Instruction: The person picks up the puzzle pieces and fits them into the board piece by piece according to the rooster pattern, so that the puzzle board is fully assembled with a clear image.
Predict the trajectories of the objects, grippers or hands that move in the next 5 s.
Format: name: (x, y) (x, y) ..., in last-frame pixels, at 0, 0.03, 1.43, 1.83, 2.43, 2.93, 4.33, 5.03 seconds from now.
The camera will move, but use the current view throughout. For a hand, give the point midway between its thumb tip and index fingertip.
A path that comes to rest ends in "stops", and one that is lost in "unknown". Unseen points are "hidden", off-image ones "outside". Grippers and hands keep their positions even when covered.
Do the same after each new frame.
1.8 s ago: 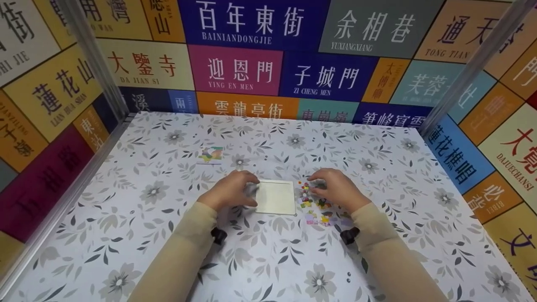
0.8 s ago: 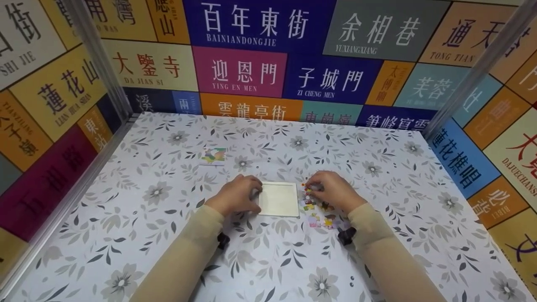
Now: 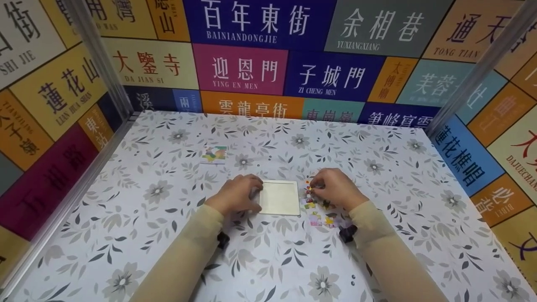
pink and yellow rooster-head puzzle piece: (309, 184) (309, 184) (278, 191) (271, 190) stops
right hand: (316, 185) (316, 184) (286, 189) (280, 186) (276, 183) (285, 182) (332, 186) (332, 188)

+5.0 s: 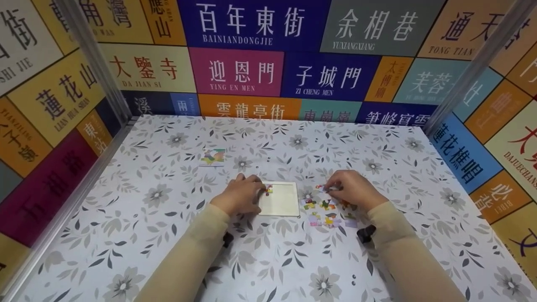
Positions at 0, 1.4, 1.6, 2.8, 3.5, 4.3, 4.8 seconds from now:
light blue puzzle piece: (324, 189) (310, 187) (306, 188) (280, 189) stops
right hand: (331, 188) (319, 188) (314, 188) (290, 188) (285, 188) stops

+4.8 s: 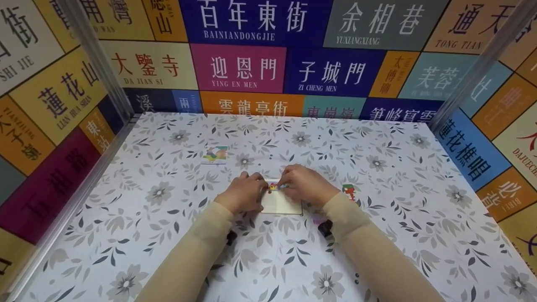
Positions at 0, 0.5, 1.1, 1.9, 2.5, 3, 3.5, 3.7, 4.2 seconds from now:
right hand: (286, 185) (302, 182) (316, 185) (333, 181) (345, 181) (353, 183) stops

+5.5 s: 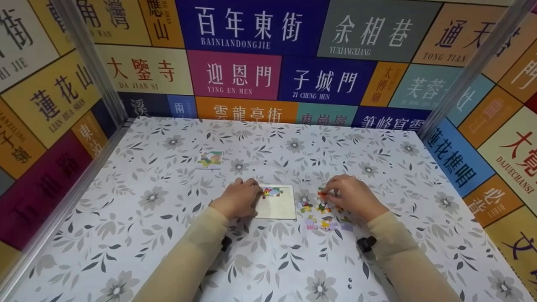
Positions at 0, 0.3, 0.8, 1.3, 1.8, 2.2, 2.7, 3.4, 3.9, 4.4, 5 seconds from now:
green and red corner puzzle piece: (323, 193) (318, 193) (311, 194) (302, 192) (292, 193) (287, 193) stops
right hand: (327, 191) (323, 192) (316, 192) (309, 190) (299, 190) (293, 191) (290, 192) (290, 192) (289, 192) (295, 194) (308, 198)

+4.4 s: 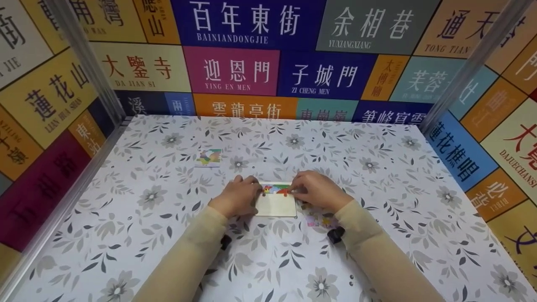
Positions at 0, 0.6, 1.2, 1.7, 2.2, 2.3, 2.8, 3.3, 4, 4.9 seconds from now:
yellow-green and purple edge puzzle piece: (306, 205) (306, 205) (306, 204) (304, 203) (299, 202) (297, 202) (286, 201) (275, 201) (265, 200) (262, 199)
right hand: (295, 191) (308, 195) (311, 200) (311, 202) (307, 199) (305, 199) (294, 198) (283, 198) (274, 197) (270, 196)

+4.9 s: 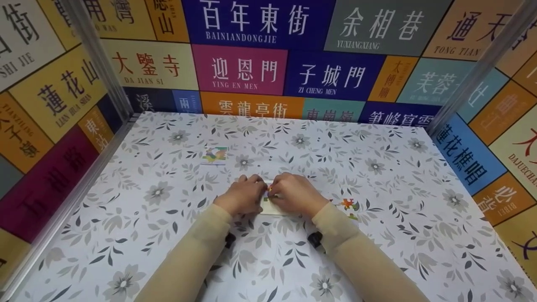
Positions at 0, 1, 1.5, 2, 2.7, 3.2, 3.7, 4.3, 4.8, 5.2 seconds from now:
dark green and yellow puzzle piece: hidden hidden hidden hidden (327, 204) (328, 204) (326, 202) (318, 201) (311, 200) (307, 200)
right hand: (275, 195) (294, 191) (305, 194) (314, 194) (329, 197) (335, 201) (334, 201) (327, 201) (319, 201) (315, 199)

